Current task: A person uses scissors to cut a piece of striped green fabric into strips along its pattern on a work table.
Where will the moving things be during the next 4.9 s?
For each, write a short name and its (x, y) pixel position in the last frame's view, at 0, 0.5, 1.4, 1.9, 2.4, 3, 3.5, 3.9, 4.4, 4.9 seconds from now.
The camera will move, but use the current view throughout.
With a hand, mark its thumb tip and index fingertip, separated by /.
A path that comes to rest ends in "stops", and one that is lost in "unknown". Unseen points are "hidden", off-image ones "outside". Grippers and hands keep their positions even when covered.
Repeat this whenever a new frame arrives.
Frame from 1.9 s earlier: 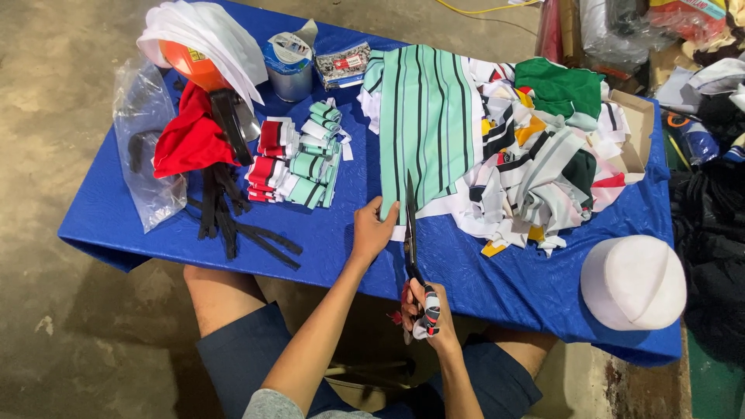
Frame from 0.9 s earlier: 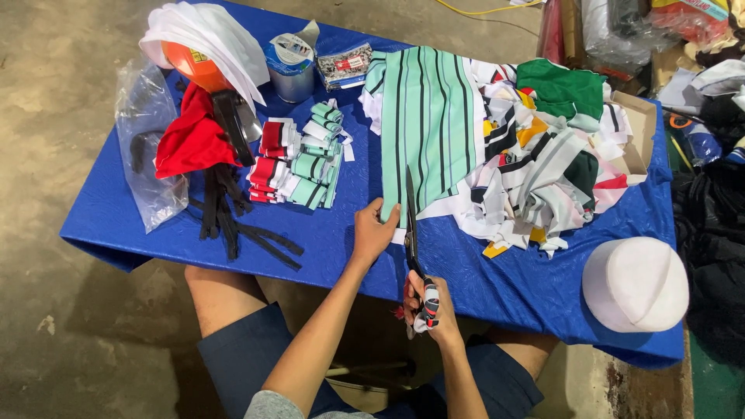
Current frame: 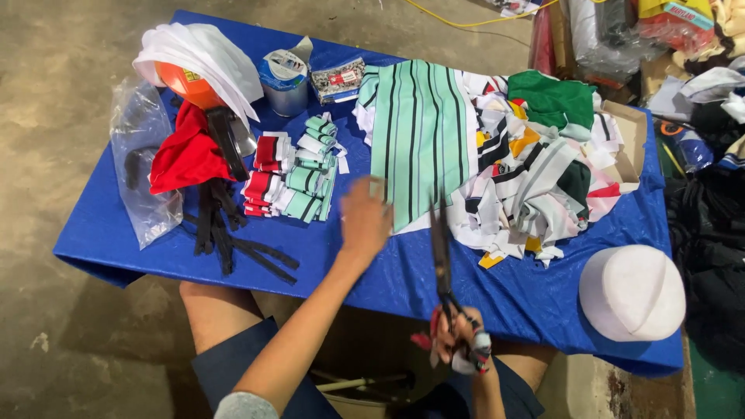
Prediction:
black scissors with cloth-wrapped handles: (443, 283) (456, 242) (455, 199) (464, 202) (465, 204) (469, 203) (465, 201) (462, 199) (479, 206) (463, 202)
mint green striped fabric: (418, 143) (424, 149) (424, 146) (427, 149) (423, 149) (425, 149) (427, 147) (428, 153) stops
left hand: (389, 208)/(388, 186) (407, 222)/(411, 203) (403, 241)/(414, 223) (407, 230)/(410, 206) (409, 237)/(414, 224) (424, 234)/(417, 217) (433, 232)/(434, 240) (406, 242)/(408, 220) (403, 230)/(406, 222) (411, 236)/(411, 211)
right hand: (458, 321)/(445, 335) (468, 267)/(452, 281) (422, 219)/(426, 239) (438, 222)/(434, 239) (436, 224)/(437, 244) (435, 223)/(436, 242) (438, 226)/(439, 243) (452, 251)/(445, 248) (465, 253)/(464, 254) (438, 237)/(448, 246)

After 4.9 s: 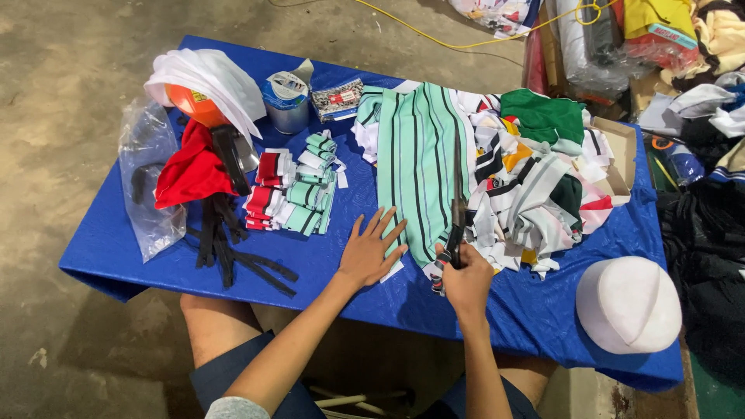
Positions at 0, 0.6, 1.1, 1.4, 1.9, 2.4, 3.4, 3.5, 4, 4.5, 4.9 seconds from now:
black scissors with cloth-wrapped handles: (458, 213) (450, 213) (434, 278) (425, 312) (416, 314) (410, 293) stops
left hand: (407, 246)/(407, 223) (401, 249)/(398, 217) (389, 245)/(391, 235) (387, 238)/(392, 235) (392, 234)/(391, 223) (393, 240)/(390, 225) stops
right hand: (433, 247)/(443, 257) (435, 251)/(432, 249) (424, 310)/(435, 330) (429, 334)/(426, 354) (422, 340)/(420, 364) (407, 319)/(415, 345) (406, 316)/(412, 345) (406, 316)/(413, 344) (402, 317)/(409, 346) stops

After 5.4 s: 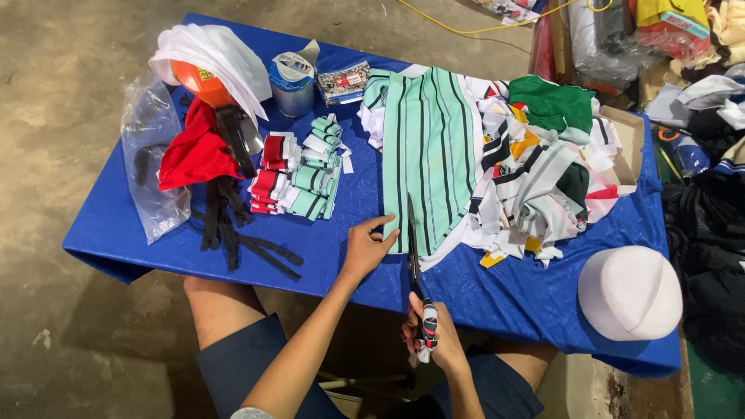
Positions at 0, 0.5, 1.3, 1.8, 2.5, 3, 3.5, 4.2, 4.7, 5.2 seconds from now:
left hand: (397, 232)/(396, 216) (397, 232)/(396, 217) (396, 232)/(396, 217) (397, 232)/(396, 218) (396, 229)/(394, 216) (397, 199)/(382, 193) (394, 201)/(403, 194) (400, 214)/(395, 195) stops
right hand: (407, 292)/(417, 328) (407, 288)/(417, 323) (408, 287)/(419, 324) (407, 281)/(419, 316) (409, 281)/(419, 315) (414, 280)/(422, 314) (415, 281)/(422, 316) (417, 285)/(423, 319) (414, 282)/(422, 316) (413, 279)/(418, 315)

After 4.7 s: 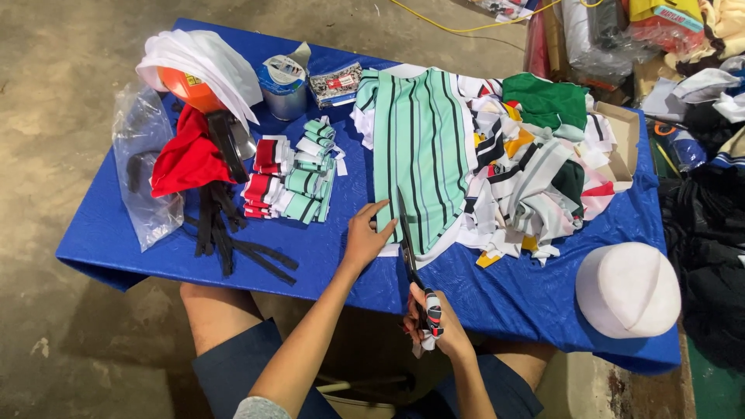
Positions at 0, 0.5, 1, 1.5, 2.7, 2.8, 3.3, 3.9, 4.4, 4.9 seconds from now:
black scissors with cloth-wrapped handles: (411, 263) (409, 262) (406, 260) (404, 260) (405, 252) (405, 252) (407, 251) stops
left hand: (395, 219)/(389, 199) (395, 220)/(389, 199) (395, 221)/(389, 200) (395, 221)/(390, 200) (394, 222)/(391, 202) (394, 223)/(390, 203) (388, 194)/(371, 200) (379, 191)/(378, 183) (388, 203)/(393, 202) (391, 209)/(391, 197)
right hand: (409, 284)/(417, 318) (408, 281)/(414, 316) (402, 281)/(420, 325) (397, 280)/(412, 317) (397, 269)/(407, 306) (397, 270)/(406, 306) (406, 270)/(414, 302) (409, 269)/(412, 302) (404, 266)/(407, 304) (399, 270)/(405, 304)

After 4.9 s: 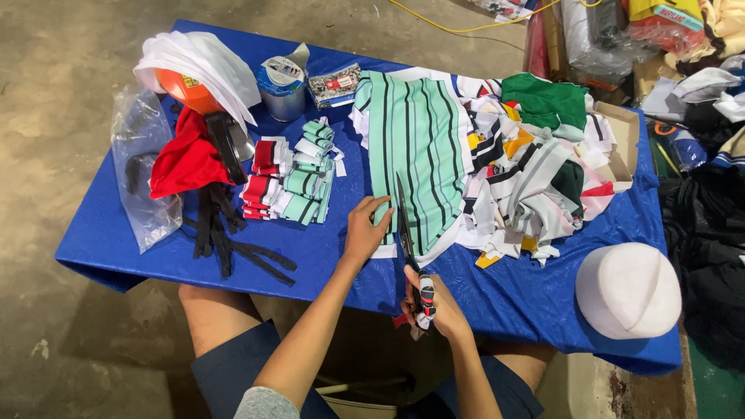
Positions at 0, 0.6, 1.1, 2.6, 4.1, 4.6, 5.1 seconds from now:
right hand: (398, 271)/(404, 305) (397, 268)/(404, 300) (398, 266)/(404, 300) (399, 261)/(401, 293) (395, 258)/(398, 290) (398, 254)/(402, 288) (400, 254)/(400, 287)

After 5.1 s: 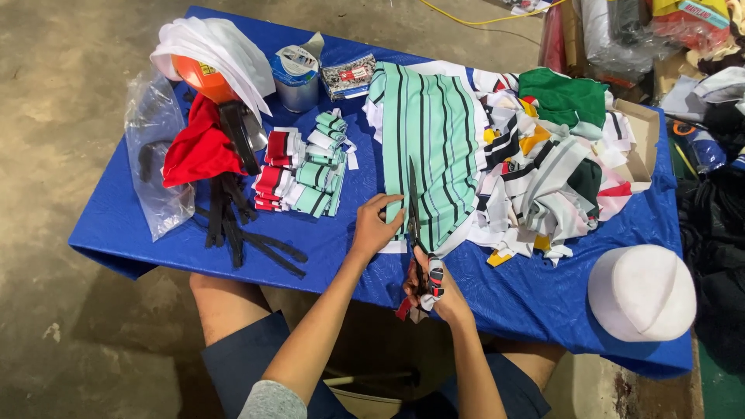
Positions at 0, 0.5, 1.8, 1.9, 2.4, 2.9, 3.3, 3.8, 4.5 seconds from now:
black scissors with cloth-wrapped handles: (414, 229) (414, 230) (422, 247) (429, 267) (505, 278) (481, 230) (490, 236) (517, 257) (425, 330)
mint green striped fabric: (430, 152) (430, 153) (429, 152) (428, 157) (430, 158) (432, 155) (431, 159) (428, 177) (426, 180)
left hand: (402, 211)/(405, 198) (402, 211)/(405, 197) (377, 210)/(381, 196) (394, 223)/(400, 210) (445, 259)/(453, 245) (386, 253)/(383, 225) (387, 252)/(390, 251) (388, 267)/(384, 256) (392, 216)/(387, 213)
right hand: (412, 248)/(411, 281) (415, 245)/(409, 279) (422, 266)/(420, 303) (437, 292)/(439, 328) (506, 303)/(494, 329) (455, 260)/(445, 263) (463, 248)/(460, 260) (485, 288)/(485, 309) (430, 350)/(433, 387)

